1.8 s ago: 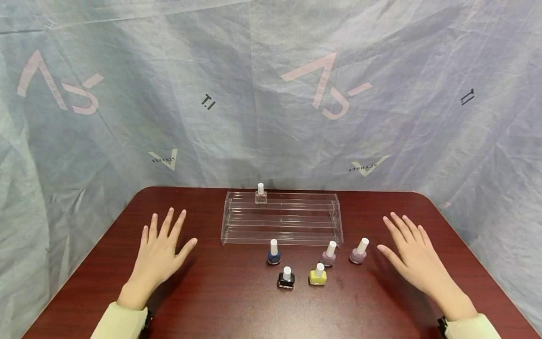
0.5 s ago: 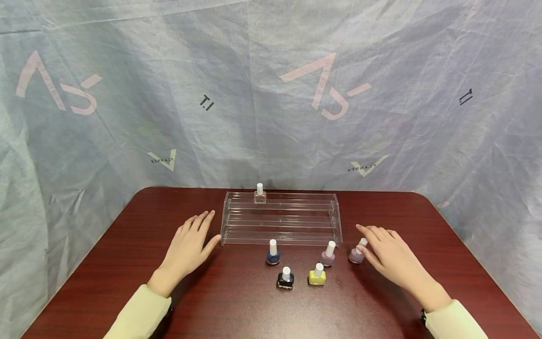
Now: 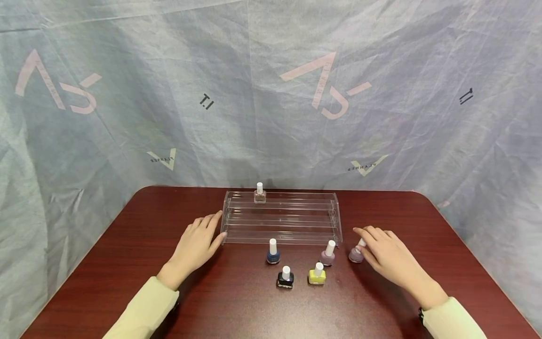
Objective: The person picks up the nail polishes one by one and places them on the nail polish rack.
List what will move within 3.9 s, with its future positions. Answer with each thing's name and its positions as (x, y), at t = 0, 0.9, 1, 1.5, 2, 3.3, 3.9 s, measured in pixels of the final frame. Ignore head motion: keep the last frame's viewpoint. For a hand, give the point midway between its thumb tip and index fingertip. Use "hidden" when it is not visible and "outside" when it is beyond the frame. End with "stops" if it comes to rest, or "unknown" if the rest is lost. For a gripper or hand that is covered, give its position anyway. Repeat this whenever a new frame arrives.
lilac nail polish bottle: (357, 253) (356, 254) (356, 254) (357, 254) (357, 252) (352, 234) (341, 224)
right hand: (359, 240) (360, 247) (359, 247) (360, 247) (362, 245) (357, 227) (348, 219)

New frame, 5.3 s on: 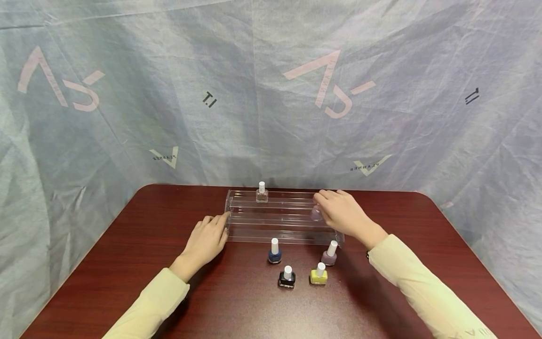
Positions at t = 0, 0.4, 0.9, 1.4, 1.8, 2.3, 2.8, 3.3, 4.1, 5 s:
lilac nail polish bottle: (317, 213) (311, 208) (306, 202) (303, 197) stops
right hand: (318, 205) (313, 202) (309, 195) (306, 189) (304, 185) (302, 184) (302, 188) (302, 189) (300, 187) (301, 181)

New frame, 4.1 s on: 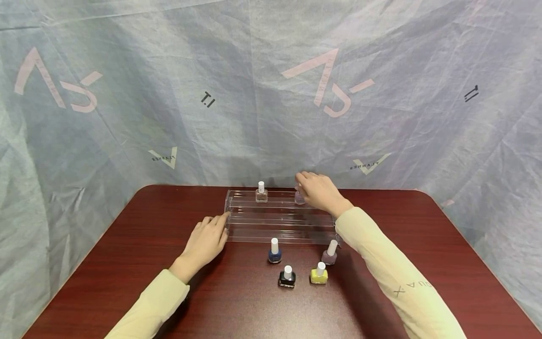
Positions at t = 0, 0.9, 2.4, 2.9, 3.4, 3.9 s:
right hand: (299, 186) (300, 180) (312, 210) (316, 222) (322, 231) (327, 239)

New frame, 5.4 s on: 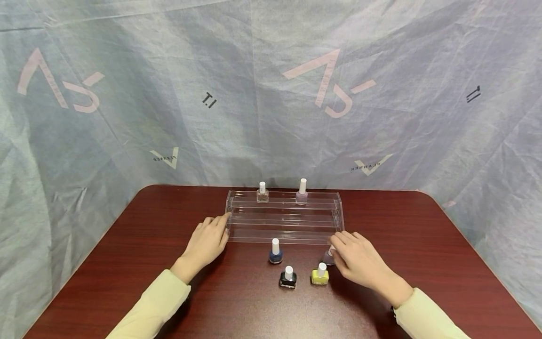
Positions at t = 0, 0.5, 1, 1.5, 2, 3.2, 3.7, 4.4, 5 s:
mauve nail polish bottle: (329, 256) (330, 256) (328, 254) (323, 249) (316, 244) (296, 227) (290, 222) (279, 215) (271, 211)
right hand: (334, 250) (333, 249) (333, 247) (327, 241) (319, 236) (300, 220) (293, 213) (282, 206) (272, 203)

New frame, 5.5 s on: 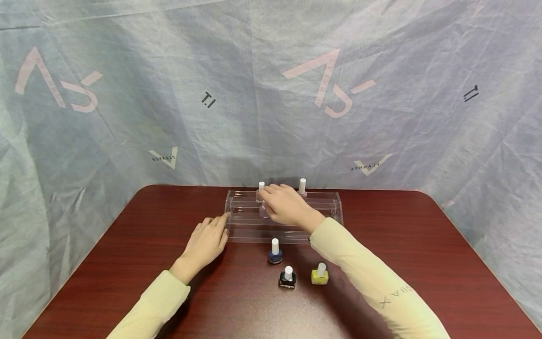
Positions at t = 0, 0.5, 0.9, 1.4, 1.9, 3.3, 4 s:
right hand: (263, 201) (261, 202) (259, 203) (258, 203) (258, 201) (271, 199) (284, 209)

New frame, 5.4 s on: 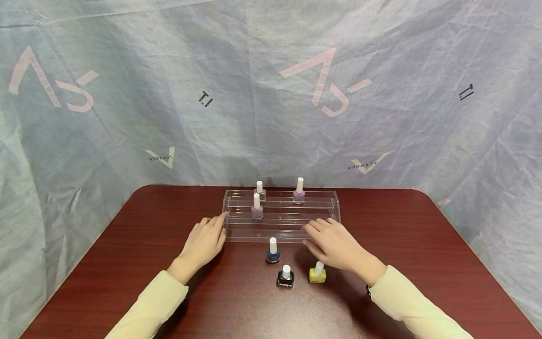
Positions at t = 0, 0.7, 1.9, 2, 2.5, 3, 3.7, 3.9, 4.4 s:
yellow nail polish bottle: (318, 275) (318, 275) (315, 276) (316, 275) (316, 275) (315, 270) (313, 257) (311, 253) (308, 239)
right hand: (305, 238) (312, 256) (318, 271) (317, 271) (318, 271) (319, 267) (317, 253) (315, 249) (311, 235)

